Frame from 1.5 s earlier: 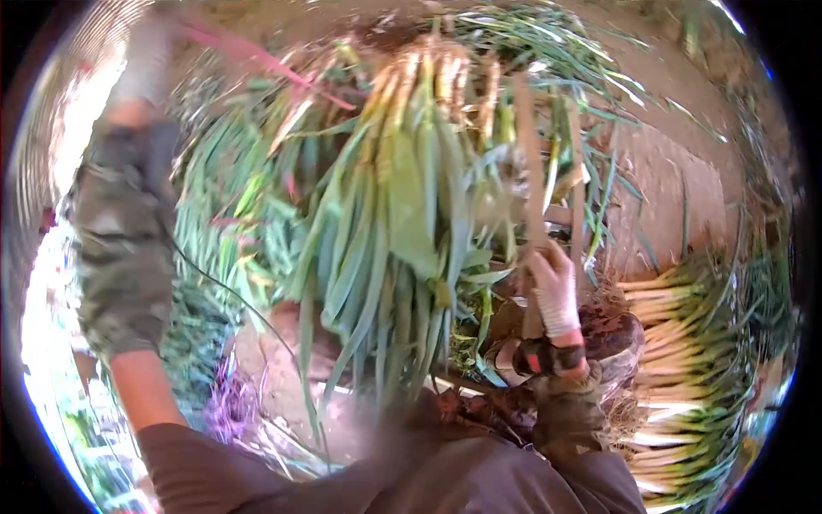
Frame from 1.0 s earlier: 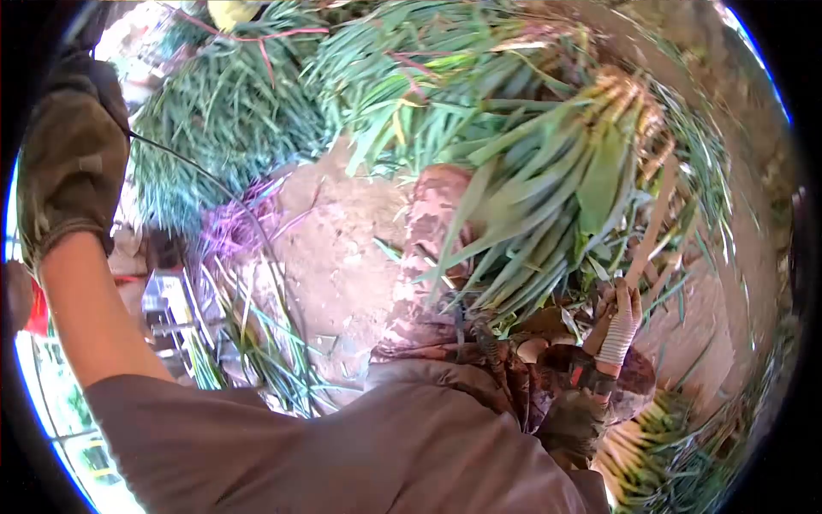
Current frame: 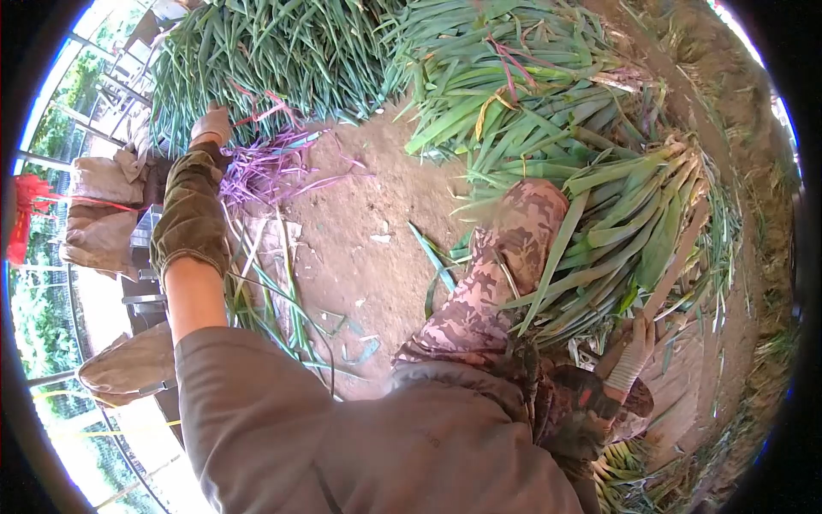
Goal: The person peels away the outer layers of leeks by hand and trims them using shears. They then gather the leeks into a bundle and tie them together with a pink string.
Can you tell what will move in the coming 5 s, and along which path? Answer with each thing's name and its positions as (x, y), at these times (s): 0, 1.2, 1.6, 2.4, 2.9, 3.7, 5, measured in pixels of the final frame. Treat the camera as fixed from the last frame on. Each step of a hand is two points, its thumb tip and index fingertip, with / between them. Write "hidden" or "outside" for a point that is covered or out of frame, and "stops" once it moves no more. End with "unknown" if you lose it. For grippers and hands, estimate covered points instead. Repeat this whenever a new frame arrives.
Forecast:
long flat blade: hidden (365, 194) (349, 229) stops
bunch of unpeeled leeks: (619, 231) (619, 231) (619, 231) (616, 211) (604, 177) (626, 203) (621, 201)
left hand: (229, 128)/(230, 115) (378, 265)/(379, 266) (460, 224)/(425, 175) (623, 140)/(642, 125) (590, 106)/(605, 86) (642, 239)/(663, 211) (512, 312)/(492, 253)
right hand: (643, 314)/(637, 313) (653, 317)/(661, 305) (646, 391)/(648, 385) (648, 269)/(646, 269) (637, 246)/(633, 250) (668, 317)/(674, 314) (512, 384)/(525, 369)

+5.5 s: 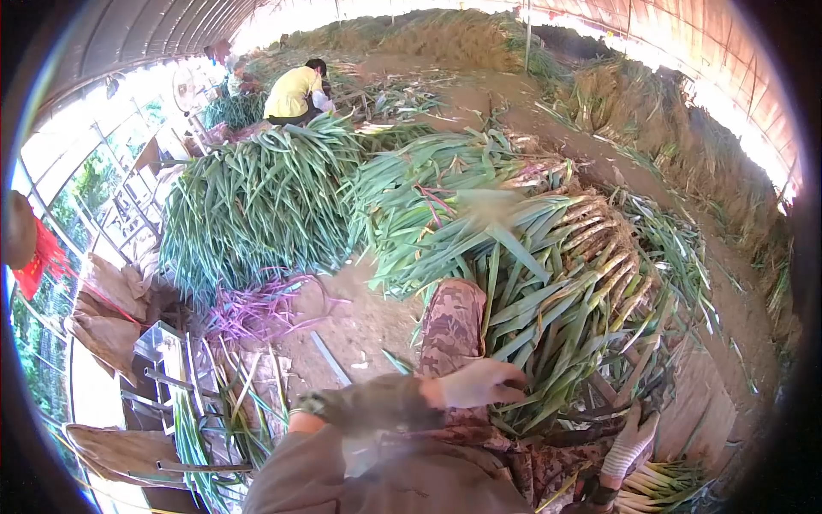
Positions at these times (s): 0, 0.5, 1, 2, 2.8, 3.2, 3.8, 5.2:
metal shears: (597, 415) (544, 419) (562, 352) (602, 394) (597, 392) (609, 395) (593, 414) (618, 353)
leek: hidden hidden hidden (633, 332) (633, 332) (627, 333) (619, 362) (620, 343)
left hand: (519, 399)/(523, 381) (564, 393)/(565, 379) (563, 369)/(568, 352) (588, 369)/(600, 350) (588, 365)/(595, 357) (593, 362)/(595, 348) (585, 384)/(590, 378) (584, 380)/(589, 374)
right hand: (636, 405)/(642, 403) (539, 437)/(559, 412) (544, 412)/(584, 371) (581, 415)/(600, 405) (578, 413)/(598, 402) (590, 419)/(609, 407) (575, 442)/(591, 430) (609, 369)/(619, 362)

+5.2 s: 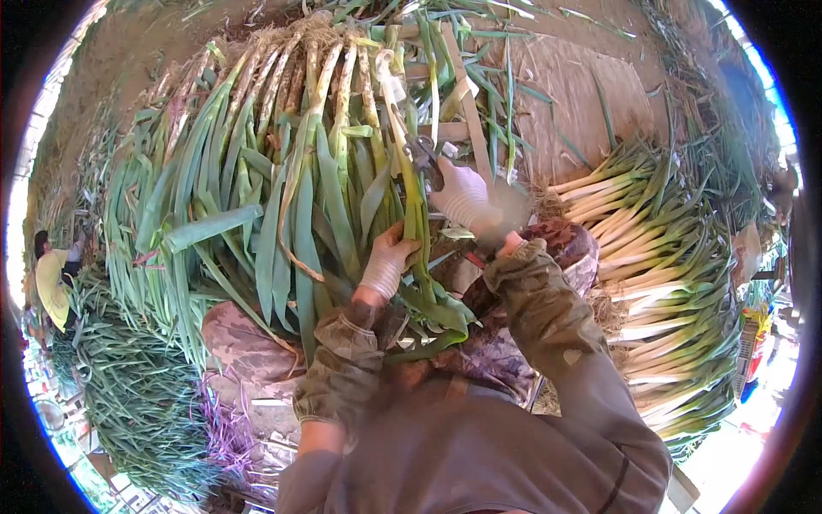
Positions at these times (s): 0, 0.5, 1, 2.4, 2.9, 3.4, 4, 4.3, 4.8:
metal shears: (428, 161) (403, 124) (456, 173) (404, 168) (383, 109) (400, 119) (400, 196) (399, 231) (381, 230)
leek: (407, 173) (407, 161) (443, 179) (463, 160) stops
leek: (375, 141) (375, 141) (375, 141) (377, 148) (374, 128) (383, 124) (440, 158) stops
leek: hidden hidden hidden (340, 132) (340, 132) (340, 132) (341, 137) (341, 146) (342, 149)
left hand: (417, 241)/(417, 222) (421, 240)/(421, 221) (453, 253)/(450, 227) (394, 216)/(384, 197) (390, 189)/(380, 176) (399, 187)/(389, 179) (357, 181)/(352, 164) (314, 215)/(313, 203) (349, 194)/(326, 187)
right hand: (435, 190)/(442, 167) (410, 152)/(419, 136) (457, 207)/(463, 179) (417, 197)/(423, 180) (390, 132)/(402, 122) (403, 146)/(414, 121) (420, 238)/(420, 203) (417, 275)/(418, 236) (401, 271)/(403, 237)

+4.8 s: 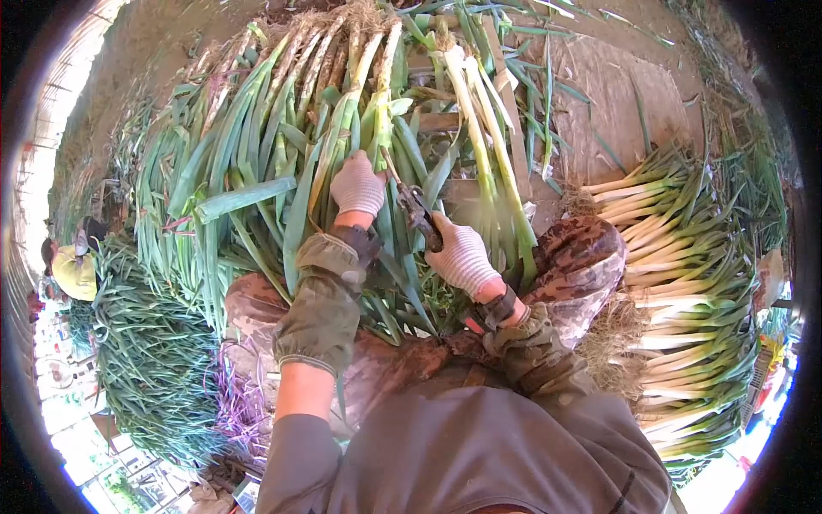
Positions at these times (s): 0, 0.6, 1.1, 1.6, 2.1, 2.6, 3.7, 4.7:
metal shears: (415, 209) (417, 204) (406, 138) (406, 86) (437, 114) (440, 162) (418, 218) (396, 132)
leek: (381, 128) (381, 127) (381, 116) (382, 108) (397, 111) (460, 136) (448, 136) (448, 136)
leek: (348, 105) (348, 105) (348, 105) (348, 105) (348, 105) (348, 105) (373, 118) (373, 103)
left hand: (386, 173)/(363, 164) (379, 155)/(373, 164) (388, 160)/(370, 166) (390, 163)/(374, 167) (412, 166)/(402, 164) (441, 208)/(428, 193) (365, 164)/(355, 157) (378, 163)/(362, 159)
right hand: (431, 251)/(436, 218) (433, 243)/(436, 210) (420, 173)/(426, 152) (405, 110)/(420, 101) (445, 152)/(450, 132) (455, 212)/(460, 179) (434, 255)/(439, 217) (413, 167)/(420, 145)

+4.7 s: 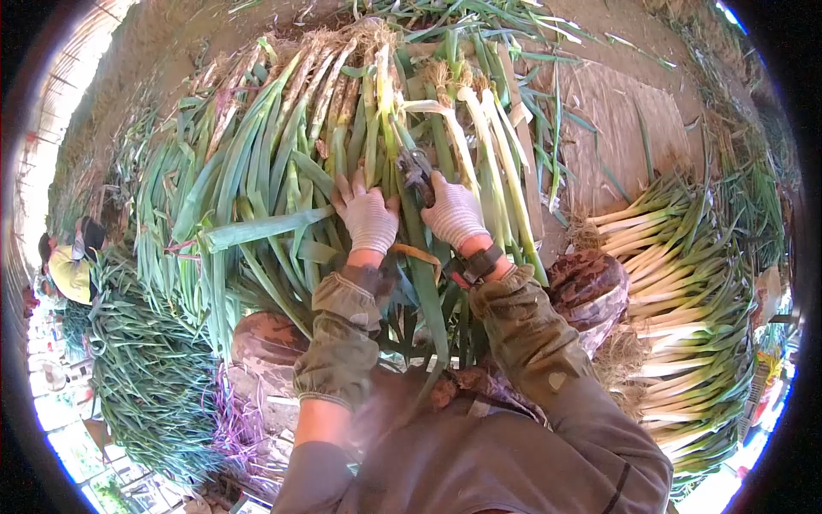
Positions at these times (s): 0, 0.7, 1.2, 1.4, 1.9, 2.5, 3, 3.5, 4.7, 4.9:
metal shears: (414, 170) (405, 120) (417, 102) (413, 104) (404, 111) (487, 267) (471, 218) (446, 239) (420, 153) (417, 147)
leek: (388, 135) (384, 128) (382, 131) (382, 131) (391, 136) (414, 169) (477, 187) (461, 152) stops
leek: hidden hidden hidden hidden hidden hidden (402, 146) (401, 161) (403, 167) (403, 175)
left hand: (394, 200)/(377, 194) (398, 206)/(375, 186) (389, 213)/(374, 198) (391, 217)/(379, 204) (413, 243)/(402, 231) (450, 265)/(438, 247) (496, 324)/(494, 307) (411, 236)/(407, 229) (414, 204)/(397, 193) (416, 223)/(400, 210)
right hand: (430, 207)/(437, 184) (418, 145)/(424, 132) (424, 132)/(424, 96) (423, 129)/(422, 89) (417, 139)/(421, 111) (496, 314)/(500, 271) (488, 264)/(494, 227) (460, 281)/(464, 247) (432, 183)/(440, 166) (427, 176)/(435, 161)

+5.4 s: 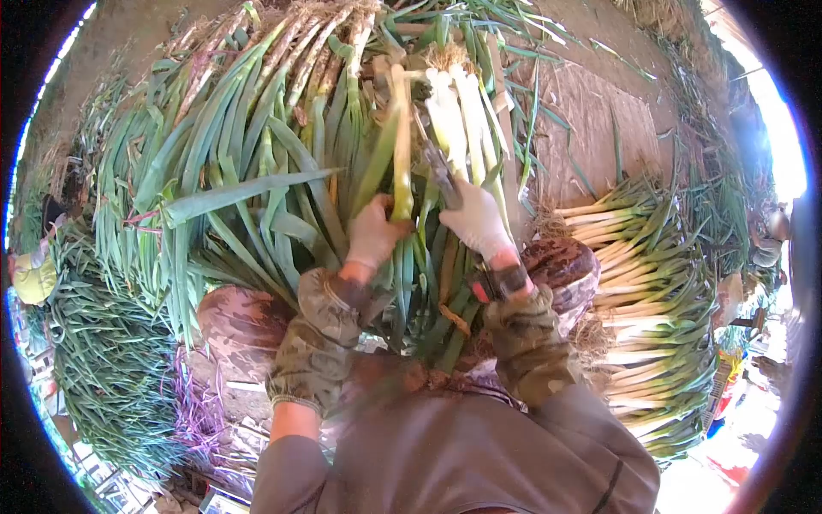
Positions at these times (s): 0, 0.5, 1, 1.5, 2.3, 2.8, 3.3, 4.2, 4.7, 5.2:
metal shears: (437, 167) (452, 276) (458, 245) (452, 273) (404, 187) (394, 165) (406, 155) (402, 188) (410, 262) (398, 235)
leek: (402, 173) (406, 165) (407, 194) (402, 209) (458, 179) (428, 150) stops
leek: hidden hidden hidden hidden (350, 90) (350, 90) (350, 90) (357, 96) (361, 157) (359, 162)
left hand: (413, 223)/(396, 203) (411, 209)/(398, 189) (404, 226)/(407, 214) (396, 226)/(400, 217) (452, 301)/(454, 286) (351, 156)/(346, 142) (400, 198)/(400, 196) (375, 147)/(349, 138) (382, 219)/(360, 208) (376, 229)/(361, 220)
right hand: (445, 213)/(454, 183) (463, 323)/(470, 280) (469, 300)/(478, 257) (462, 324)/(467, 280) (419, 234)/(427, 194) (407, 209)/(414, 182) (414, 196)/(419, 166) (416, 232)/(419, 199) (426, 303)/(429, 262) (416, 278)/(420, 237)

